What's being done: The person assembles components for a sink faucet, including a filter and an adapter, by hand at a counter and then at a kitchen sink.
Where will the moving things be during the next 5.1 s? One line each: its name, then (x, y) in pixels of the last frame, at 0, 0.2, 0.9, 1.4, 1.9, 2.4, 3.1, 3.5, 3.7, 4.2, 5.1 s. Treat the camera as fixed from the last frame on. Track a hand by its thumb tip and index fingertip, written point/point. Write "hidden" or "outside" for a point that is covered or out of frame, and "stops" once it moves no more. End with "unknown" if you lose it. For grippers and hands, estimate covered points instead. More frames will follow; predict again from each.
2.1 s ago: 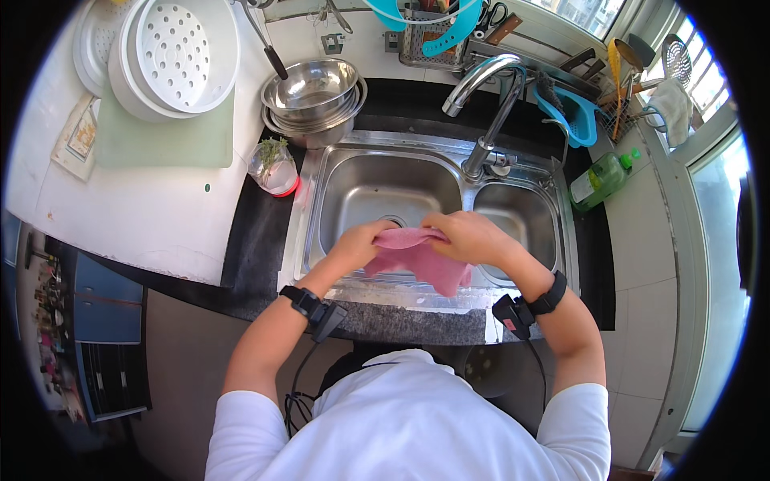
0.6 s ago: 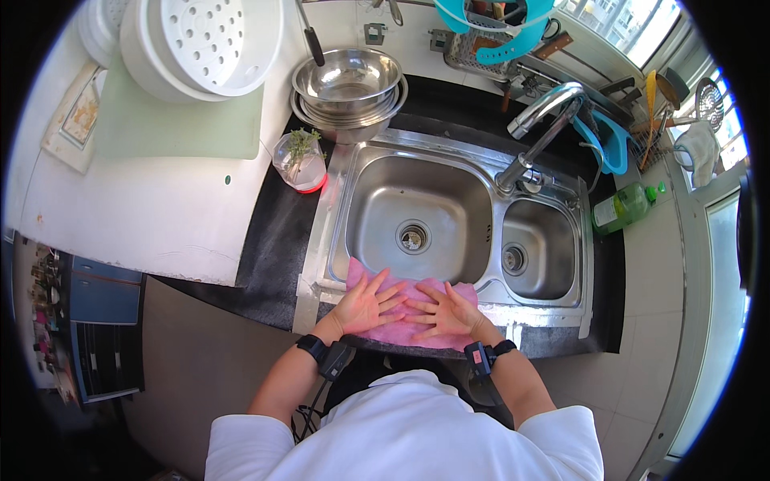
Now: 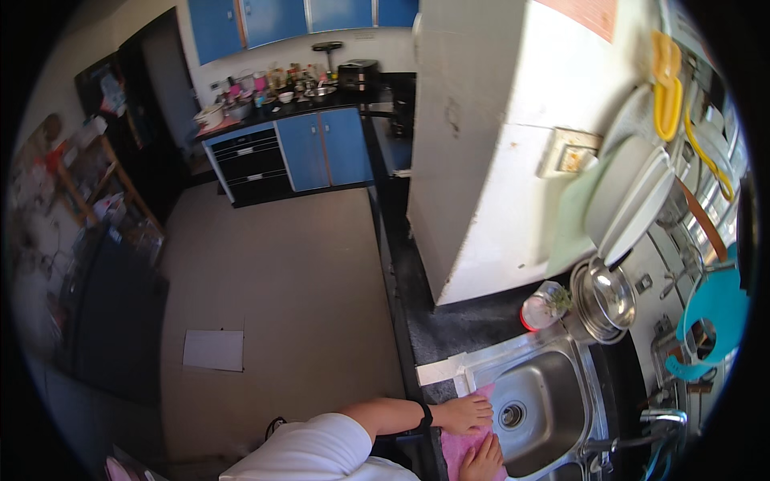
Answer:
clear plastic packaging sleeve: hidden hidden (76, 278) (76, 278) (76, 278) (76, 278) (64, 268) (68, 290) (70, 291) stops
black flexible faucet extender: hidden hidden hidden hidden (76, 278) (76, 278) (65, 268) (69, 291) stops
left hand: (476, 433)/(489, 421) (479, 415)/(492, 401) (211, 323)/(217, 325) (172, 310)/(176, 312) (137, 331)/(140, 332) (105, 316)/(108, 317) (70, 293)/(71, 295) (82, 291)/(72, 300) (84, 293)/(73, 298) (81, 289)/(78, 290) (71, 298)/(73, 302)
right hand: (479, 451)/(495, 440) (479, 436)/(485, 426) (298, 267)/(299, 278) (229, 224)/(232, 230) (150, 263)/(151, 267) (87, 279)/(84, 277) (56, 262)/(57, 261) (60, 275)/(61, 276) (62, 277)/(63, 277) (59, 282)/(59, 282) (69, 290)/(69, 291)

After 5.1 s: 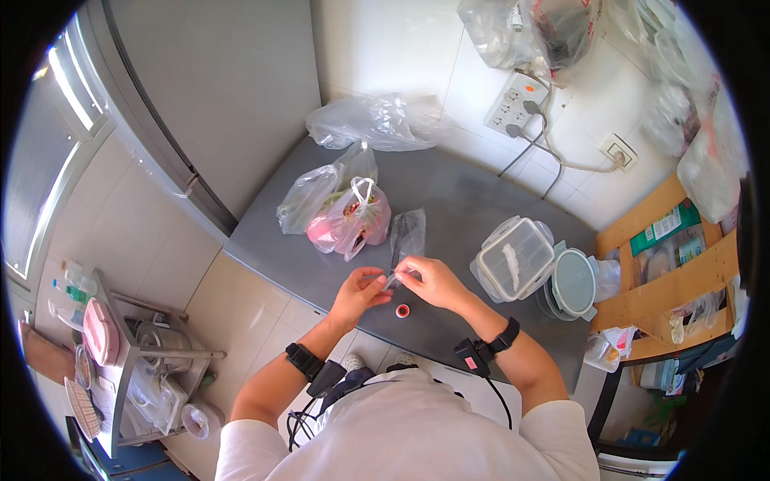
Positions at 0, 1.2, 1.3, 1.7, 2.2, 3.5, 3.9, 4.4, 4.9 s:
clear plastic packaging sleeve: (407, 240) (418, 230) (418, 231) (421, 230) (424, 229) (431, 235) (437, 227) (449, 222) (460, 214)
black flexible faucet extender: (404, 247) (418, 234) (418, 235) (421, 234) (423, 233) (429, 241) (434, 234) (441, 230) (449, 225)
left hand: (383, 280)/(382, 273) (410, 258)/(412, 258) (408, 259)/(410, 259) (413, 263)/(413, 263) (414, 264)/(411, 262) (408, 256)/(403, 254) (422, 249)/(416, 247) (439, 227)/(437, 219) (444, 233)/(443, 222)
right hand: (402, 277)/(403, 272) (410, 268)/(419, 266) (411, 270)/(419, 268) (412, 274)/(423, 270) (420, 268)/(426, 267) (443, 253)/(454, 253) (433, 263)/(433, 253) (429, 245)/(444, 241) (452, 231)/(451, 219)

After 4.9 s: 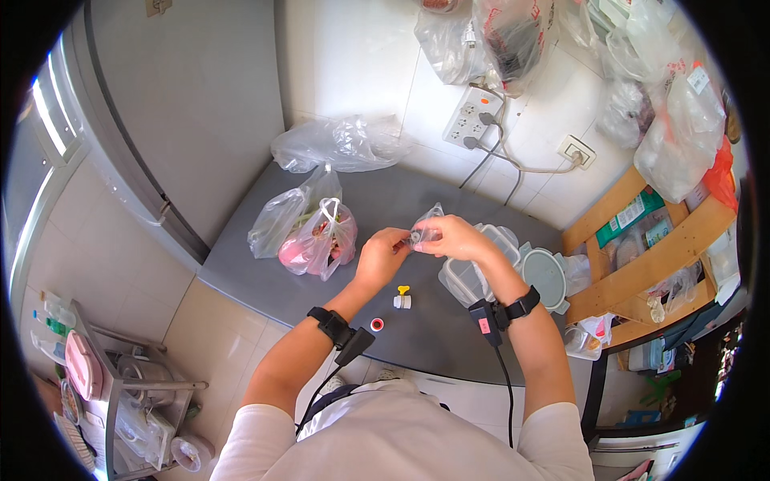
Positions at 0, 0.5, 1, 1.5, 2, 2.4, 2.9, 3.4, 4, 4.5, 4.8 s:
clear plastic packaging sleeve: (423, 226) (412, 228) (396, 246) (401, 245) (401, 245) (401, 245) (401, 245) hidden hidden hidden hidden
black flexible faucet extender: (414, 238) (433, 212) (486, 225) (488, 304) (478, 312) (458, 324) (289, 454) outside hidden hidden hidden
white adapter with yellow clamp screw: (402, 298) (402, 298) (402, 298) (410, 296) (386, 305) (378, 327) outside hidden hidden hidden hidden
small white adapter with red washer: (377, 325) (377, 325) (377, 325) (377, 325) (377, 325) (378, 324) outside outside hidden hidden hidden
left hand: (409, 246)/(408, 235) (409, 254)/(396, 226) (377, 248)/(384, 221) (405, 307)/(406, 273) (376, 302)/(371, 296) (380, 334)/(376, 316) (254, 480)/(256, 471) outside unknown
right hand: (417, 243)/(416, 232) (450, 198)/(448, 192) (533, 182)/(516, 178) (490, 271)/(474, 256) (475, 309)/(470, 292) (456, 318)/(444, 307) (284, 457)/(270, 446) outside unknown

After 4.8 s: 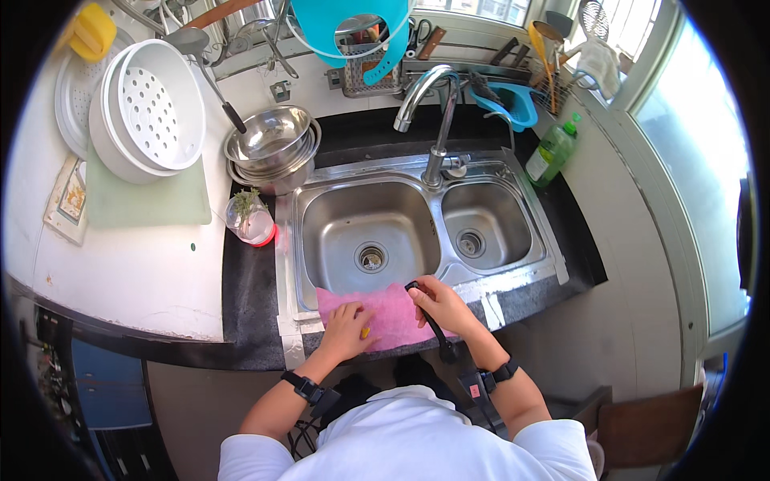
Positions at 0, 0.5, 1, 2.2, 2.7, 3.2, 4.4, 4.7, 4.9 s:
black flexible faucet extender: (432, 322) (396, 210) (347, 237) (344, 251) (394, 266) (424, 293) (423, 314) (423, 320) (428, 313)
left hand: (375, 338)/(372, 314) (386, 206)/(398, 199) (343, 224)/(360, 228) (332, 235)/(349, 239) (398, 246)/(402, 245) (438, 285)/(436, 287) (436, 303)/(423, 285) (429, 303)/(412, 287) (417, 293)/(406, 280)
right hand: (411, 293)/(410, 290) (400, 195)/(398, 179) (379, 119)/(394, 136) (386, 121)/(387, 134) (409, 220)/(396, 225) (419, 293)/(418, 288) (442, 152)/(436, 143) (570, 82)/(563, 85) (593, 68)/(589, 71)

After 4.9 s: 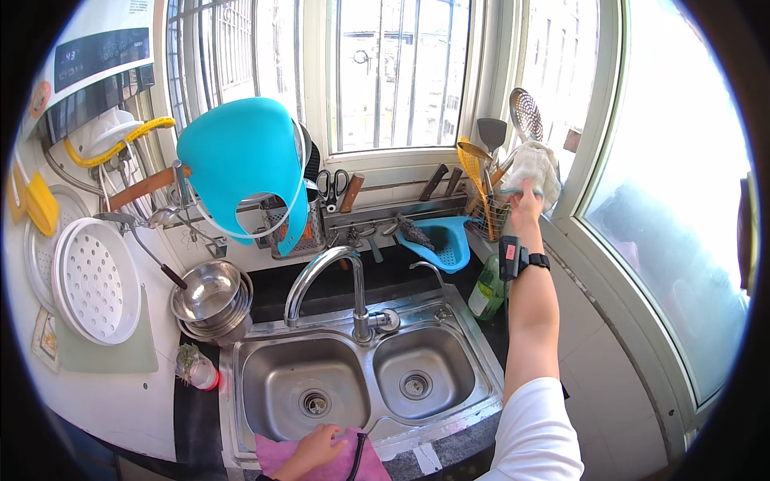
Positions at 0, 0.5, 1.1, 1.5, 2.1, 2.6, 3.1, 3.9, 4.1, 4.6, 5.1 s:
white towel with blue trim: (531, 172) (374, 373) (270, 346) (307, 323) (288, 341) (277, 339) (276, 358) (295, 430) (287, 433) (216, 438) (234, 454)
chrome faucet aerator nozzle: (291, 317) (291, 317) (291, 317) hidden hidden hidden (292, 324) (342, 412) (344, 394) (341, 387) (416, 441)
left hand: (346, 443)/(338, 430) (376, 404)/(389, 400) (291, 321)/(303, 325) (316, 304)/(309, 305) (293, 311)/(310, 313) (293, 319)/(304, 307) (274, 340)/(291, 332) (325, 408)/(340, 404) (305, 419)/(319, 414) (219, 432)/(225, 426) (231, 467)/(224, 447)
right hand: (526, 176)/(524, 179) (411, 319)/(404, 309) (364, 356)/(364, 343) (373, 377)/(371, 375) (392, 394)/(389, 393) (377, 398)/(372, 396) (381, 408)/(376, 406) (348, 417)/(340, 401) (344, 400)/(340, 385) (351, 387)/(340, 379) (417, 442)/(415, 431)

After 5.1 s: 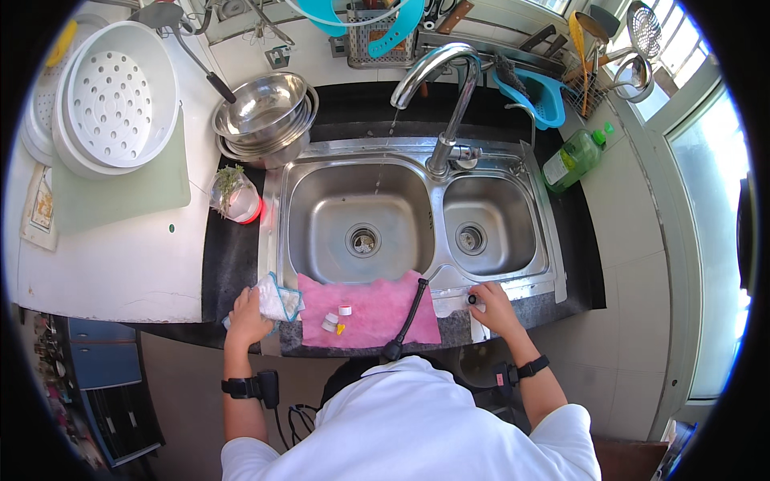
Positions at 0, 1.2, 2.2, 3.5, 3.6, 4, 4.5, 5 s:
black flexible faucet extender: (409, 319) (399, 241) (390, 196) (386, 181) (386, 170) (385, 161) (385, 156) (382, 154)
white towel with blue trim: (274, 301) (240, 308) stops
left hand: (264, 318)/(259, 292) (397, 210)/(410, 207) (388, 170)/(384, 153) (399, 149)/(396, 135) (400, 136)/(399, 125) (403, 117)/(405, 110) stops
right hand: (473, 304)/(475, 291) (397, 237)/(400, 231) (384, 202)/(381, 218) (375, 201)/(383, 203) (376, 193)/(383, 194) (373, 182)/(380, 185) (370, 176)/(377, 182) (424, 88)/(416, 81)

